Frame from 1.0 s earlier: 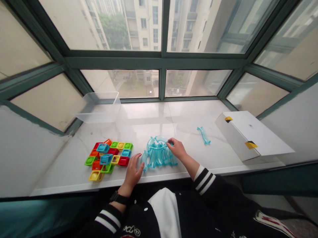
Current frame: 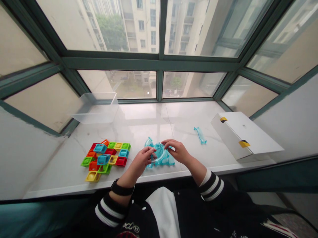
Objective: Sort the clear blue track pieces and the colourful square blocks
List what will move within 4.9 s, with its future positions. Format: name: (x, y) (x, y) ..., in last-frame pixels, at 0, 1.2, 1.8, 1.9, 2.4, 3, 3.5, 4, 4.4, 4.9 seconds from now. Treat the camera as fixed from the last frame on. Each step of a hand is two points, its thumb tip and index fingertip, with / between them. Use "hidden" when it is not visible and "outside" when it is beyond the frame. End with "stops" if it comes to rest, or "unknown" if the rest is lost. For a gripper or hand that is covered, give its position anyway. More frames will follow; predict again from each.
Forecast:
clear blue curved track piece: (160, 157) (158, 139) (183, 133) (188, 133) stops
left hand: (155, 148)/(156, 151) (156, 150)/(154, 149) (142, 150)/(143, 148) (138, 151)/(139, 149) (136, 153)/(137, 152) (139, 155)/(139, 153) (139, 156)/(139, 153) (139, 156)/(139, 154) (138, 156)/(138, 154) (143, 158)/(141, 155)
right hand: (169, 149)/(165, 151) (163, 157)/(161, 150) (185, 145)/(182, 144) (189, 144)/(187, 143) (190, 142)/(188, 141) (190, 142)/(188, 140) (190, 143)/(188, 141) (190, 143)/(188, 141) (191, 144)/(190, 140) (170, 152)/(168, 150)

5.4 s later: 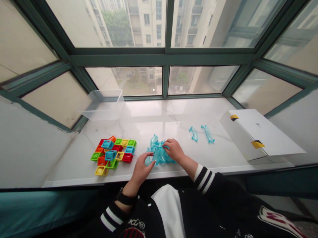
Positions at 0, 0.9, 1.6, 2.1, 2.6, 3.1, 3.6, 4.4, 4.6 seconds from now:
clear blue curved track piece: (160, 145) (162, 144) (164, 142) (160, 147) (163, 145) (172, 138) (195, 132) stops
left hand: (154, 161)/(154, 154) (154, 155)/(154, 148) (147, 151)/(149, 149) (153, 149)/(153, 147) (160, 149)/(159, 150) (172, 148)/(170, 147) (192, 148)/(191, 138) (196, 144)/(190, 135) (197, 145)/(191, 135)
right hand: (164, 148)/(162, 148) (166, 143)/(164, 144) (169, 142)/(167, 142) (168, 148)/(165, 149) (168, 153)/(166, 146) (176, 151)/(175, 149) (197, 142)/(196, 140) (198, 138)/(196, 137) (198, 139)/(196, 137)

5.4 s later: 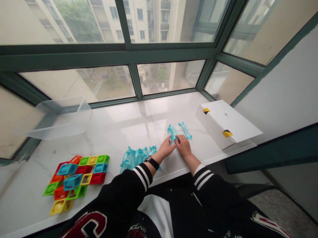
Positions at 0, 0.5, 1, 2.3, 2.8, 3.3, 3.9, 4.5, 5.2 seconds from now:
clear blue straight track piece: hidden hidden hidden (132, 166) (132, 166) (132, 164) (134, 157) (141, 151) (147, 142)
clear blue curved track piece: hidden hidden hidden (125, 158) (125, 158) (127, 157) (119, 161) (119, 158) (119, 158)
left hand: (176, 145)/(172, 135) (175, 146)/(172, 135) (175, 146)/(172, 136) (114, 157)/(110, 148) (126, 175)/(126, 171) (129, 172)/(129, 177) (133, 168)/(133, 173) (138, 174)/(137, 168) (128, 171)/(128, 164)
right hand: (177, 140)/(174, 137) (177, 139)/(174, 136) (176, 139)/(174, 136) (177, 145)/(177, 141) (150, 164)/(148, 163) (149, 168)/(145, 168) (139, 179)/(133, 171) (141, 170)/(140, 167) (156, 158)/(156, 147)

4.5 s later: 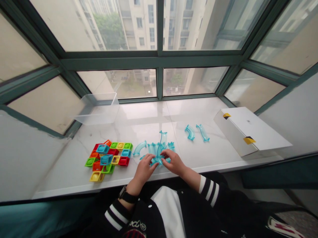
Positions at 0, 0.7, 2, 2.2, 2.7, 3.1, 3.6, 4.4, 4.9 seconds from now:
clear blue straight track piece: (162, 143) (169, 136) (203, 129) stops
left hand: (157, 163)/(156, 158) (149, 159)/(149, 153) (140, 157)/(142, 151) (140, 157)/(142, 151) (140, 157)/(142, 151) (140, 157)/(141, 151) (140, 157)/(142, 151) (156, 166)/(156, 159) (151, 164)/(154, 162)
right hand: (162, 160)/(161, 156) (175, 151)/(177, 141) (203, 135)/(206, 132) (203, 136)/(205, 133) (202, 140)/(209, 133) (203, 137)/(208, 130) (174, 155)/(171, 149) (160, 166)/(155, 154) (160, 165)/(155, 157)

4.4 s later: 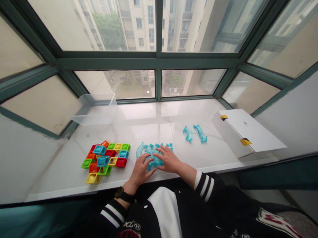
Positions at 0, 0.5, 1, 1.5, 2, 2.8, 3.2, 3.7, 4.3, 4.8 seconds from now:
clear blue curved track piece: (148, 162) (148, 161) (144, 152) (150, 142) (173, 135) (190, 129) stops
left hand: (154, 168)/(153, 160) (149, 166)/(152, 163) (140, 158)/(140, 155) (149, 153)/(147, 152) (169, 149)/(171, 144) (189, 140)/(187, 133) (189, 142)/(187, 134) (189, 142)/(187, 134) (190, 142)/(187, 134) (177, 136)/(175, 128)
right hand: (158, 167)/(153, 155) (158, 167)/(153, 158) (157, 167)/(153, 158) (153, 164)/(151, 154) (176, 149)/(173, 147) (192, 137)/(190, 136) (191, 138)/(189, 137) (191, 138)/(189, 136) (192, 140)/(191, 133) (189, 141)/(194, 133)

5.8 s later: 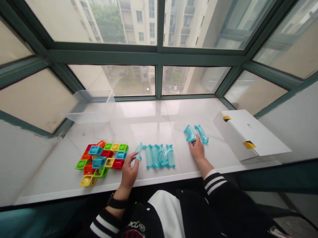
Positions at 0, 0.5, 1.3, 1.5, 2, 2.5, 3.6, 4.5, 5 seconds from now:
clear blue straight track piece: (149, 157) (149, 157) (148, 156) (146, 155) (145, 154) (145, 154) (143, 155) (143, 152) (147, 152)
left hand: (138, 159)/(137, 153) (140, 160)/(141, 155) (146, 165)/(148, 163) (143, 164)/(145, 162) (144, 165)/(143, 162) (143, 163)/(142, 160) (139, 165)/(141, 161) (142, 165)/(144, 160) (145, 161)/(145, 154)
right hand: (190, 142)/(195, 135) (192, 149)/(193, 144) (162, 166)/(158, 157) (163, 164)/(158, 157) (159, 165)/(155, 157) (157, 165)/(152, 158) (154, 164)/(148, 157) (151, 164)/(145, 154) (154, 164)/(152, 158)

